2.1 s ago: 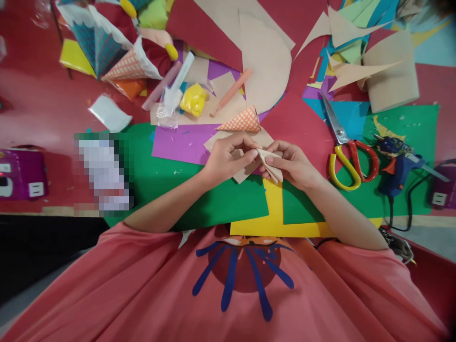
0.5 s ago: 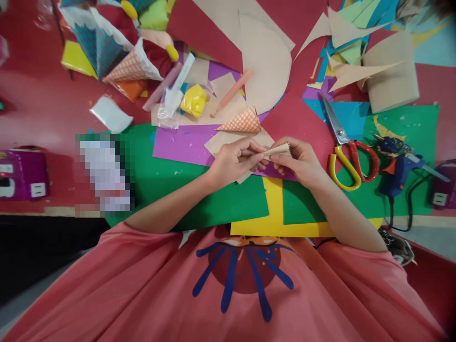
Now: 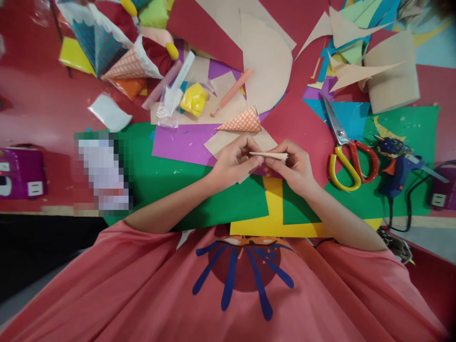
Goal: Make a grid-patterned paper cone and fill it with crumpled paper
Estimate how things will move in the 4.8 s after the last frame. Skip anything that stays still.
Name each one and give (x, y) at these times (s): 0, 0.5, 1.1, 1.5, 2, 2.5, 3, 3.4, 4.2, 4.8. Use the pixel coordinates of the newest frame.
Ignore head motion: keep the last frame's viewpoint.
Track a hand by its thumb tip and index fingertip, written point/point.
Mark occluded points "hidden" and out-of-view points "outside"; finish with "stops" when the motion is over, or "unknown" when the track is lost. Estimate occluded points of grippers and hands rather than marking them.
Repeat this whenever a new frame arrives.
rolled beige tissue piece: (271, 155) (273, 151) (273, 152) (274, 150) (272, 154) (274, 157) (276, 155) (275, 157) (275, 148) (294, 131)
left hand: (271, 159)/(256, 156) (267, 150)/(256, 149) (263, 147)/(252, 154) (262, 146)/(254, 152) (267, 153)/(256, 152) (262, 152)/(251, 149) (268, 142)/(257, 157) (269, 149)/(259, 164) (267, 148)/(258, 162) (240, 134)/(245, 120)
right hand: (264, 160)/(269, 161) (268, 155)/(275, 157) (266, 156)/(274, 158) (267, 155)/(276, 156) (266, 157)/(269, 157) (272, 159)/(266, 150) (273, 156)/(268, 150) (273, 158)/(266, 155) (273, 155)/(274, 148) (295, 133)/(295, 129)

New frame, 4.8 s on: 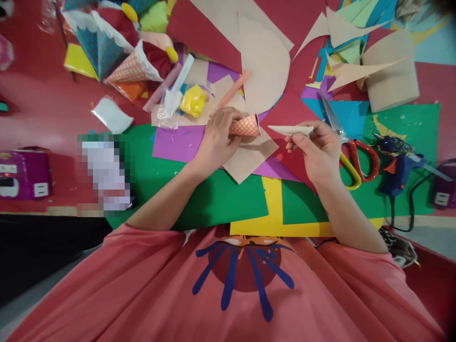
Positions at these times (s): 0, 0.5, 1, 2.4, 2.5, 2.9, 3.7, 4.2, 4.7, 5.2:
orange grid-patterned paper cone: (244, 126) (251, 147) (259, 160) (251, 159) (250, 158) (250, 155) (251, 158) (251, 153) (252, 154) (255, 154)
rolled beige tissue piece: (292, 130) (299, 144) hidden hidden hidden hidden hidden hidden hidden hidden
left hand: (240, 134)/(244, 121) (248, 151)/(255, 136) (252, 163)/(259, 152) (264, 161)/(262, 155) (264, 163)/(260, 156) (265, 161)/(261, 153) (264, 165)/(262, 155) (266, 163)/(259, 148) (264, 162)/(257, 150) (261, 154)/(257, 148)
right hand: (293, 133)/(293, 129) (307, 149)/(307, 137) (263, 168)/(266, 167) (257, 178)/(250, 160) (255, 177)/(252, 158) (258, 178)/(248, 158) (262, 177)/(254, 169) (259, 178)/(250, 169) (259, 176)/(249, 167) (253, 175)/(248, 164)

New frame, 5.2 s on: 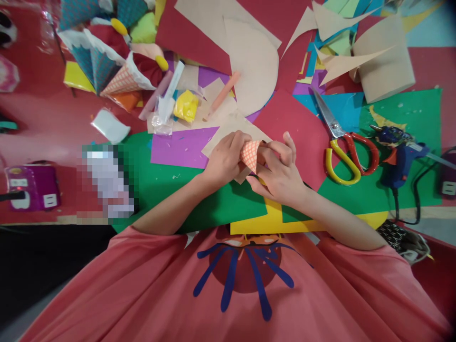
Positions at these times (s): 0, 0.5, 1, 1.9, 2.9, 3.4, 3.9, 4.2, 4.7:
orange grid-patterned paper cone: (249, 154) (244, 150) (245, 155) (247, 157) (235, 155) (237, 150) (238, 149) (240, 151) (249, 146)
torn beige tissue sheet: (233, 128) (233, 128) (233, 128) (233, 128) (250, 143) (257, 147) (254, 147) (252, 146) (259, 141)
left hand: (255, 154)/(251, 148) (254, 154)/(252, 144) (256, 156)/(252, 149) (245, 160)/(245, 151) (251, 157)/(238, 148) (250, 153)/(241, 142) (249, 150)/(241, 143) (249, 150)/(242, 143) (241, 156)/(250, 132)
right hand: (248, 175)/(243, 164) (249, 174)/(242, 159) (249, 177)/(240, 166) (248, 175)/(245, 170) (264, 147)/(267, 151) (275, 135)/(277, 140) (265, 169)/(257, 162) (258, 186)/(244, 158) (255, 164)/(255, 158)

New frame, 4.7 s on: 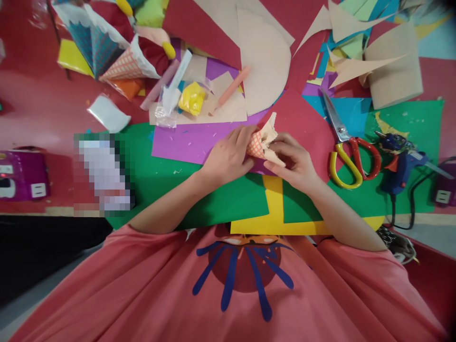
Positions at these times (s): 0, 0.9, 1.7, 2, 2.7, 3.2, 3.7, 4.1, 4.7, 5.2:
orange grid-patterned paper cone: (254, 144) (258, 147) (259, 150) (261, 153) (251, 153) (252, 155) (251, 146) stops
torn beige tissue sheet: (269, 141) (271, 140) (277, 142) (281, 143) (274, 146) (268, 140) (273, 128) (273, 129) (272, 119) (271, 125)
left hand: (246, 154)/(256, 131) (250, 157)/(260, 137) (252, 156)/(260, 129) (256, 156)/(263, 142) (262, 164)/(262, 140) (267, 165)/(262, 138) (257, 155)/(258, 134) (248, 153)/(259, 136) (247, 145)/(255, 127) (246, 149)/(257, 131)
right hand: (263, 164)/(262, 157) (271, 156)/(267, 164) (264, 162)/(275, 168) (268, 154)/(273, 159) (292, 170)/(282, 151) (255, 179)/(254, 159) (264, 175)/(251, 153) (254, 174)/(252, 158) (266, 166)/(254, 147) (257, 171)/(251, 157)

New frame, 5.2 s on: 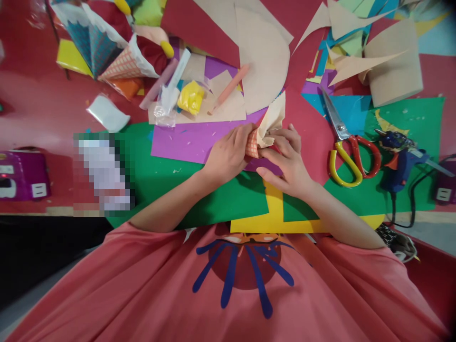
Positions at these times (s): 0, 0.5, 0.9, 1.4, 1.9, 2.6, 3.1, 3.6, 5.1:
orange grid-patterned paper cone: (252, 143) (250, 141) (248, 138) (248, 138) (253, 146) (255, 150) (252, 153) (247, 144) (246, 161)
torn beige tissue sheet: (270, 123) (269, 117) (264, 129) (268, 127) (274, 146) (272, 151) (270, 150) (264, 155) (254, 158)
left hand: (245, 148)/(256, 130) (256, 147)/(255, 125) (257, 147)/(256, 128) (249, 143)/(253, 127) (252, 149)/(260, 133) (255, 151)/(263, 137) (264, 161)/(264, 140) (262, 157)/(258, 133) (265, 175)/(264, 153)
right hand: (256, 170)/(250, 156) (262, 167)/(252, 142) (267, 164)/(254, 149) (275, 150)/(263, 139) (272, 152)/(269, 157) (263, 153)/(273, 172) (267, 154)/(279, 151) (259, 190)/(249, 193) (259, 171)/(250, 169)

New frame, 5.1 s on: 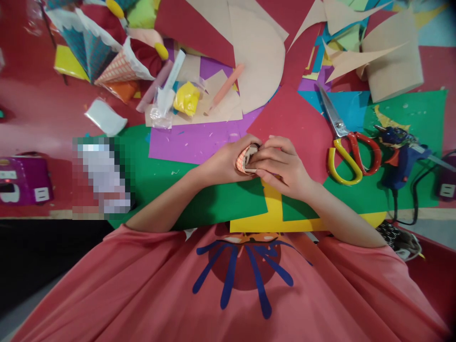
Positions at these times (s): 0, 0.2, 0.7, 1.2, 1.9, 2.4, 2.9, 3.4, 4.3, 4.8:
orange grid-patterned paper cone: (243, 161) (247, 165) (243, 157) (241, 153) (242, 157) (243, 154) (244, 154) (246, 157) (247, 162) (241, 151)
torn beige tissue sheet: (251, 158) (254, 163) (250, 153) (248, 149) (250, 154) (252, 148) (253, 152) (258, 156) (254, 161) (246, 149)
left hand: (262, 174)/(261, 153) (263, 174)/(262, 155) (262, 168)/(259, 147) (260, 165)/(257, 144) (257, 165)/(254, 151) (256, 159)/(253, 150) (254, 158)/(256, 149) (258, 160)/(256, 148) (261, 164)/(263, 148) (258, 153)/(254, 137)
right hand: (256, 171)/(247, 169) (253, 166)/(252, 163) (257, 169)/(245, 159) (250, 175)/(240, 155) (252, 173)/(251, 170) (249, 175)/(243, 162) (254, 172)/(244, 166) (258, 164)/(256, 155) (260, 163)/(255, 159) (253, 173)/(245, 159)

